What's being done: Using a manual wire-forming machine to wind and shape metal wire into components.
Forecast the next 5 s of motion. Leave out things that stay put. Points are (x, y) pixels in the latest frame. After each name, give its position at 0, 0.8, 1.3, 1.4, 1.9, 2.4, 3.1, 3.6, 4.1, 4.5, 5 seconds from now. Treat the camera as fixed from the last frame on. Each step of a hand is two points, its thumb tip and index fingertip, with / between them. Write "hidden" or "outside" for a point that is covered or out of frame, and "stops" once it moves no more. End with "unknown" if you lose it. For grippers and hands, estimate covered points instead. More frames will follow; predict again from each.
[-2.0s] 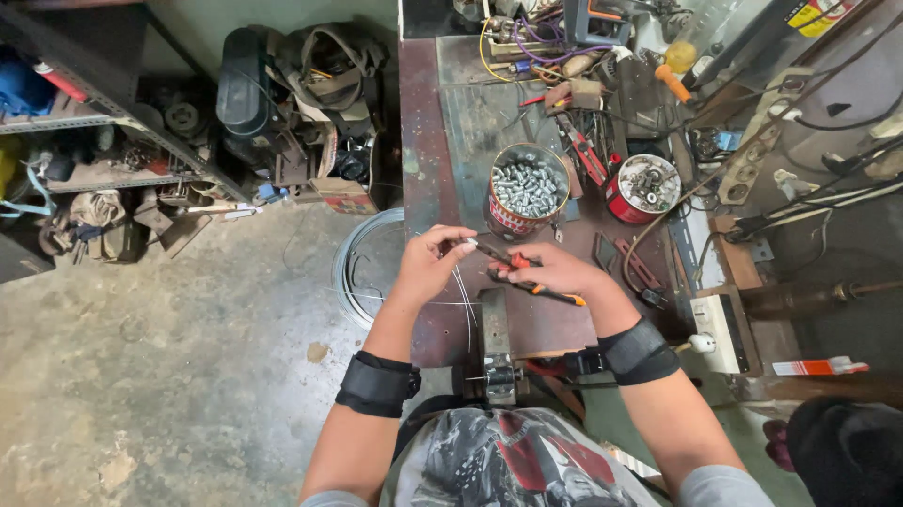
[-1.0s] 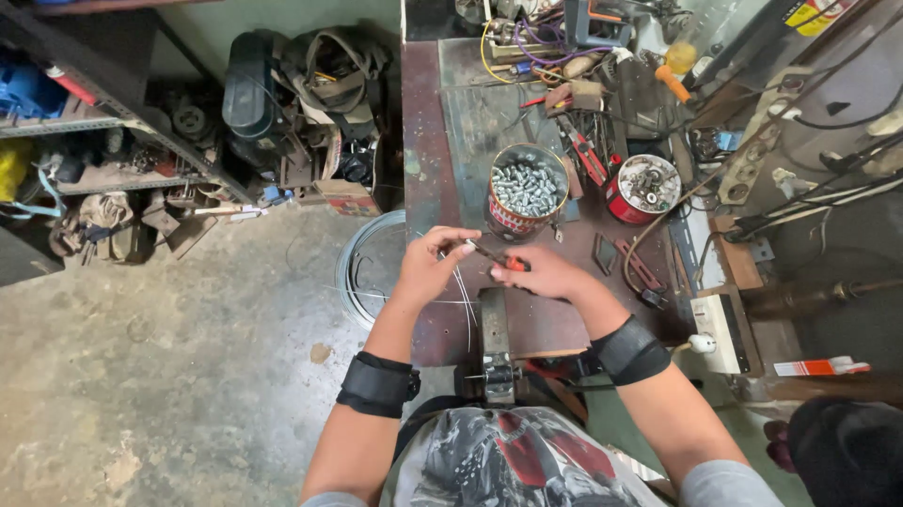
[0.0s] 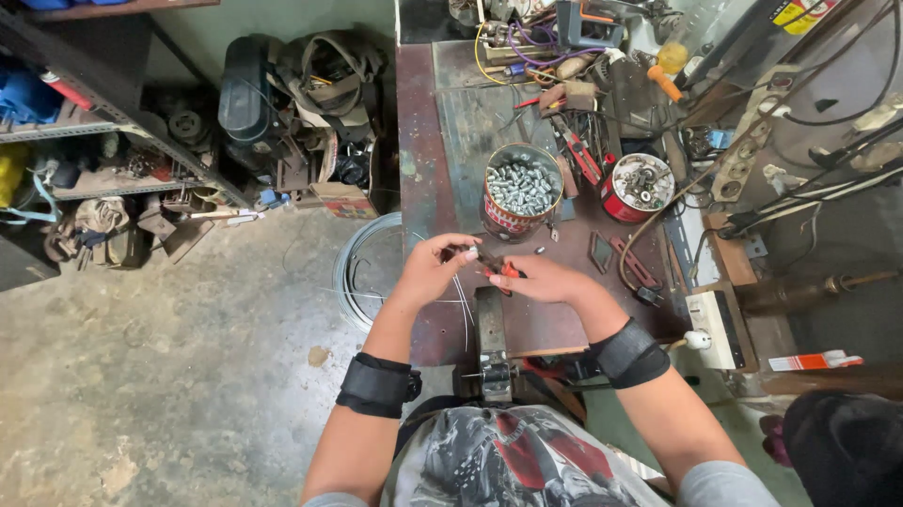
red and black pliers: (505, 268) (509, 259) (509, 260) (512, 263) (526, 268) (529, 297) (542, 320) stops
orange and black pliers: (504, 270) (504, 270) (504, 270) (504, 270) (504, 270) (504, 270) (531, 280) (537, 268) (558, 248) (559, 246) (551, 249)
left hand: (474, 256)/(477, 242) (479, 257)/(474, 241) (482, 256)/(477, 233) (481, 260)/(479, 242) (477, 255)/(461, 253) (483, 261)/(471, 255) (473, 262)/(481, 251) (474, 259)/(473, 236) (480, 254)/(480, 245) stops
right hand: (494, 280)/(497, 283) (507, 267)/(505, 242) (506, 272)/(503, 245) (507, 275)/(503, 249) (519, 276)/(536, 275) (535, 314)/(540, 283) (538, 305)/(537, 273) (538, 288)/(548, 268) (543, 277)/(552, 265) (535, 279)/(549, 268) (538, 278)/(542, 258)

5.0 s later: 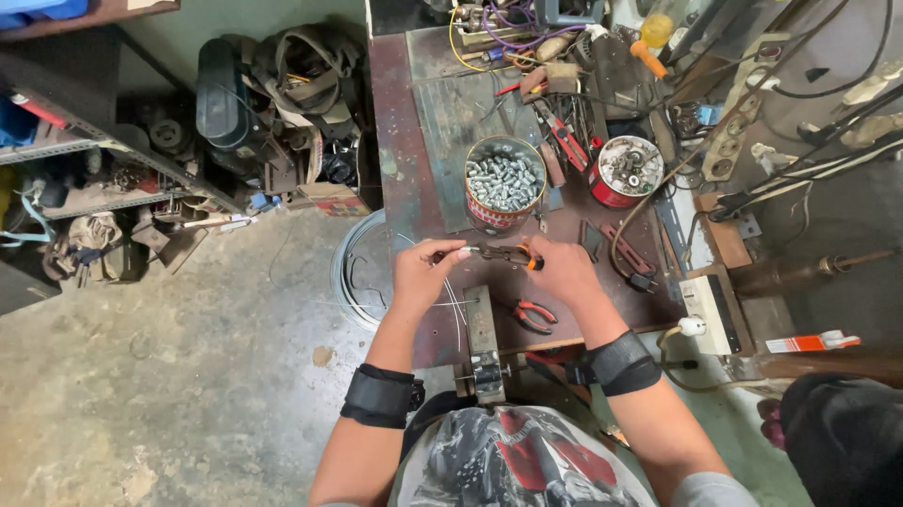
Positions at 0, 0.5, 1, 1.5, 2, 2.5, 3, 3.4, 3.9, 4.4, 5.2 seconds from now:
orange and black pliers: (514, 253) (512, 256) (505, 263) (505, 262) (506, 263) (513, 269) (513, 274) (519, 283) stops
small silver wire coil: (466, 251) (469, 252) (476, 246) (475, 242) (474, 243) (464, 238) (469, 241) (484, 249) (499, 230) (518, 182) hidden
left hand: (463, 254)/(462, 244) (466, 257)/(465, 243) (478, 251)/(478, 234) (479, 247)/(476, 233) (476, 248)/(473, 233) (462, 244)/(463, 230) (466, 249)/(467, 237) (479, 258)/(477, 244) (481, 277)/(468, 267) (480, 311)/(468, 303) (464, 321)/(469, 317)
right hand: (526, 268)/(528, 247) (520, 269)/(531, 245) (500, 276)/(508, 258) (495, 275)/(505, 263) (497, 273)/(509, 265) (527, 288)/(532, 256) (534, 297)/(527, 260) (497, 247)/(490, 249) (508, 231)/(506, 227) (519, 183)/(520, 179) (512, 305)/(515, 297)

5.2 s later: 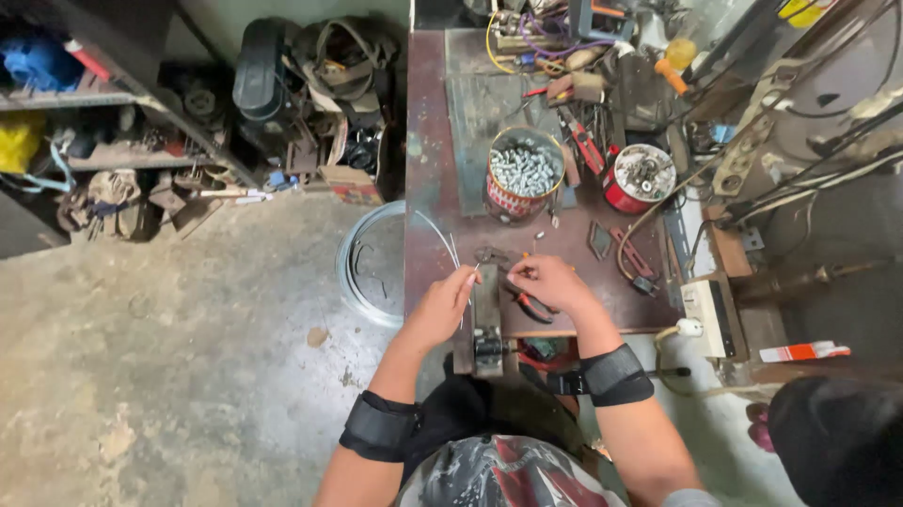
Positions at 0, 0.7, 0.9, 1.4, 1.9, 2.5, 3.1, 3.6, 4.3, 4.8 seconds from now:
metal crank handle: hidden (511, 328) (510, 323) (507, 312) (505, 309) (503, 317) (512, 357) (512, 325) (518, 360) (511, 320)
short thin metal wire: (474, 273) (455, 327) (457, 328) (460, 330) (465, 340) (469, 337) hidden hidden hidden hidden
left hand: (470, 280)/(474, 279) (453, 329)/(450, 341) (457, 329)/(454, 343) (463, 330)/(467, 346) (468, 342)/(470, 359) (468, 342)/(474, 339) (470, 335)/(472, 345) (471, 337)/(473, 345) (471, 336)/(470, 348) (470, 335)/(470, 340)
right hand: (512, 279)/(515, 274) (519, 349)/(515, 343) (515, 335)/(522, 342) (517, 315)/(512, 312) (512, 293)/(513, 289) (515, 307)/(510, 299) (526, 388)/(523, 373) (523, 315)/(519, 304) (535, 378)/(527, 366) (520, 322)/(515, 315)

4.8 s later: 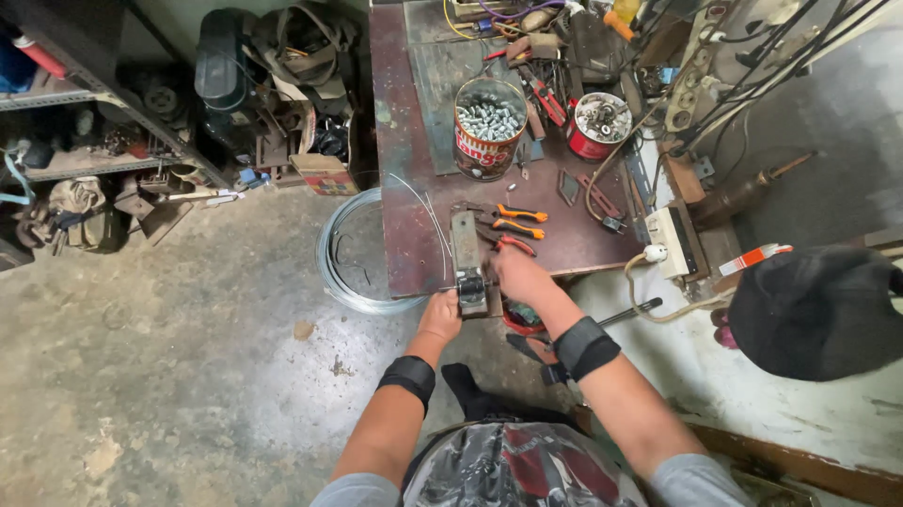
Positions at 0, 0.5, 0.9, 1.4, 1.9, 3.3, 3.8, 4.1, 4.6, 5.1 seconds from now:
metal crank handle: (494, 275) (492, 265) (494, 297) (489, 261) (498, 286) (499, 287) (496, 298) (496, 269) (497, 310) (490, 264)
left hand: (455, 295)/(455, 302) (453, 291)/(459, 304) (453, 291)/(459, 300) (456, 292)/(460, 300) (453, 293)/(458, 298) (452, 290)/(464, 288) (454, 289)/(460, 290) (450, 289)/(461, 289) (453, 291)/(459, 288) (454, 290)/(457, 283)
right hand: (502, 275)/(497, 270) (506, 256)/(500, 247) (510, 325)/(500, 313) (496, 248)/(493, 240) (512, 295)/(505, 287) (517, 299)/(510, 288) (505, 328)/(505, 312) (510, 274)/(506, 268) (514, 337)/(506, 327) (494, 255)/(491, 248)

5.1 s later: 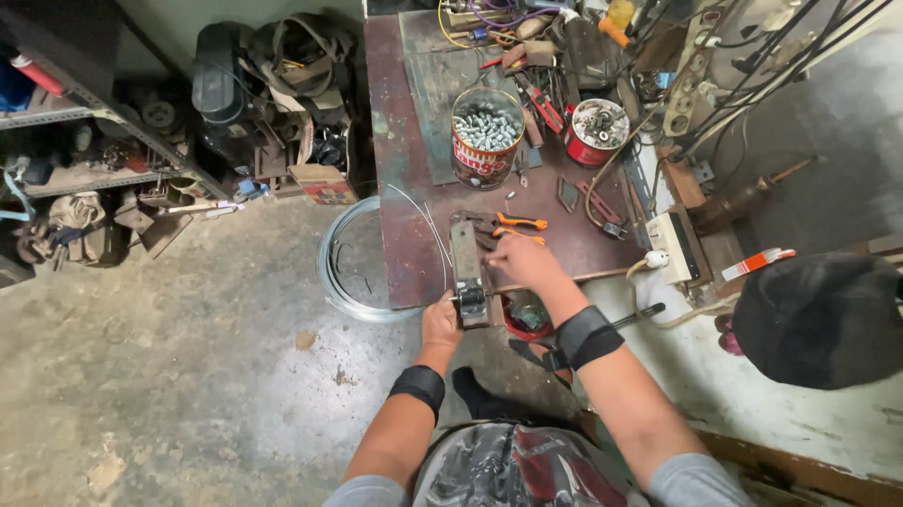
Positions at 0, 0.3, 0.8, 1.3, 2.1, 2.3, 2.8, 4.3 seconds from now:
metal crank handle: (488, 273) (498, 318) (490, 269) (501, 313) (495, 312) (490, 278) (495, 317) (494, 315)
left hand: (453, 300)/(456, 292) (452, 299)/(456, 297) (452, 301)/(460, 303) (454, 301)/(458, 309) (449, 304)/(455, 309) (447, 300)/(459, 298) (449, 300)/(455, 308) (451, 300)/(457, 311)
right hand: (492, 264)/(489, 257) (514, 347)/(507, 334) (496, 253)/(493, 246) (521, 342)/(510, 330) (513, 339)/(507, 328) (503, 283)/(500, 274) (514, 344)/(506, 332) (512, 341)/(504, 328)

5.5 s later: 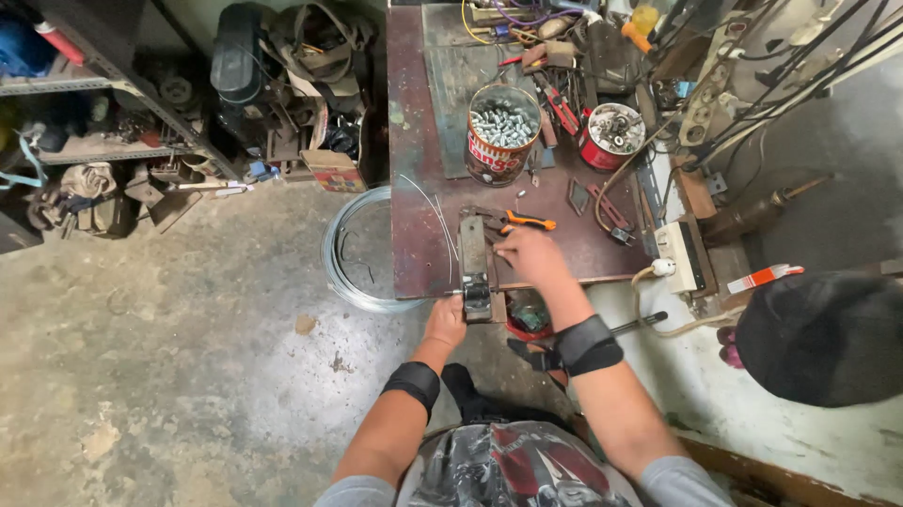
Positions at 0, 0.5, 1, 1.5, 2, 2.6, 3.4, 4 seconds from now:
metal crank handle: (495, 268) (507, 300) (504, 299) (499, 267) (506, 311) (499, 267) (498, 296) (505, 311)
right hand: (502, 261)/(499, 251) (522, 315)/(515, 305) (512, 312)/(505, 301) (508, 250)/(504, 238) (521, 337)/(515, 323) (504, 252)/(503, 244) (501, 299)/(501, 296) (514, 330)/(514, 343)

